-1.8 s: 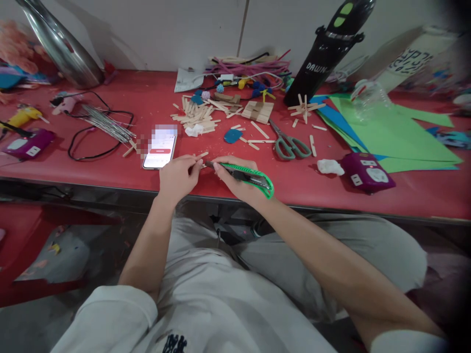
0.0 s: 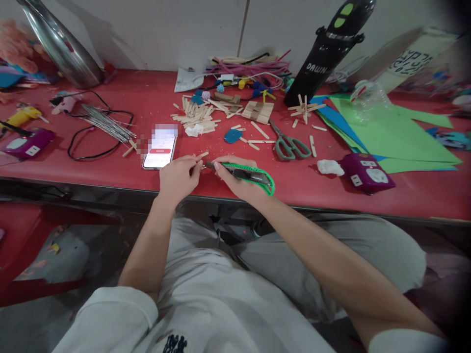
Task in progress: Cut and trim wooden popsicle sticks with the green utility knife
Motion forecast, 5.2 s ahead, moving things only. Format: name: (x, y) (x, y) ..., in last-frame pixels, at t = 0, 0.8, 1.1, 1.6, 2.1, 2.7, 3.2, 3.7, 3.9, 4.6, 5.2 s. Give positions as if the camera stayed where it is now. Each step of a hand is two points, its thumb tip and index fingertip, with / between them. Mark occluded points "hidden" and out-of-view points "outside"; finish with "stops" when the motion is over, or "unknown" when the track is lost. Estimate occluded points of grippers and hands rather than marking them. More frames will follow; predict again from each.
wooden popsicle stick: (202, 155) (202, 155) (202, 155) (202, 155) (202, 155) (202, 155) (202, 155) (202, 155) (202, 155) (205, 159) (204, 167)
right hand: (215, 164)/(212, 167) (216, 164)/(213, 166) (216, 164)/(213, 166) (216, 164)/(213, 166) (215, 163)/(212, 166) (216, 163)/(212, 164) (216, 164)/(213, 166) (216, 164)/(214, 168) (221, 157)/(218, 156) (220, 154)/(217, 151) (214, 160)/(211, 160)

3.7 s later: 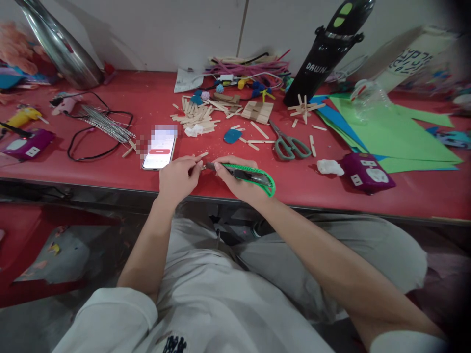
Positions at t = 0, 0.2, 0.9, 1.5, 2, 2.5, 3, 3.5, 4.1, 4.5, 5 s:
wooden popsicle stick: (201, 155) (201, 155) (204, 159) (204, 167) (203, 163) (209, 159) stops
left hand: (200, 162)/(202, 166) (200, 162)/(201, 170) (202, 161)/(202, 168) (198, 154)/(194, 163) (197, 142)/(190, 154) (206, 137)/(197, 148) stops
right hand: (215, 165)/(213, 168) (220, 157)/(217, 156) (220, 155)/(216, 152) (214, 160)/(211, 161) (215, 163)/(211, 158) (217, 159)/(213, 154) (217, 158)/(213, 155) (217, 160)/(212, 157) (216, 162)/(209, 159) (217, 161)/(211, 158) (218, 160)/(212, 157)

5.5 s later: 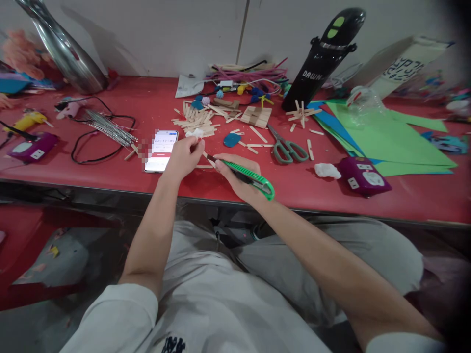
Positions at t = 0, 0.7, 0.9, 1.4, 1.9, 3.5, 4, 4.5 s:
green utility knife: (245, 176) (248, 169) (246, 164) (240, 162) (241, 162) (248, 157) (248, 160) (249, 162)
right hand: (218, 165)/(213, 160) (220, 158)/(219, 160) (233, 151)/(222, 157) (237, 147)/(226, 159) (239, 146)/(226, 158) (234, 148)/(229, 147) unknown

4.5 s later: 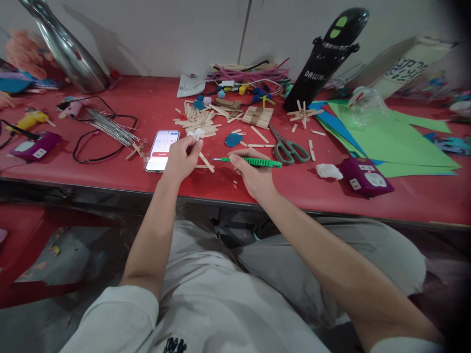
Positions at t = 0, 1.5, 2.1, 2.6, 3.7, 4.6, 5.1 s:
green utility knife: (250, 162) (247, 162) (255, 158) (247, 160) (244, 167) (234, 179) (235, 178)
left hand: (200, 143)/(190, 154) (201, 143)/(190, 154) (200, 145)/(188, 159) (196, 164)/(185, 178) (199, 160)/(195, 167) (197, 162)/(198, 163) (197, 162)/(198, 163)
right hand: (230, 155)/(229, 157) (228, 158)/(228, 157) (241, 144)/(243, 160) (229, 153)/(232, 167) (226, 160)/(224, 159) (220, 174)/(214, 173) (218, 173)/(213, 169)

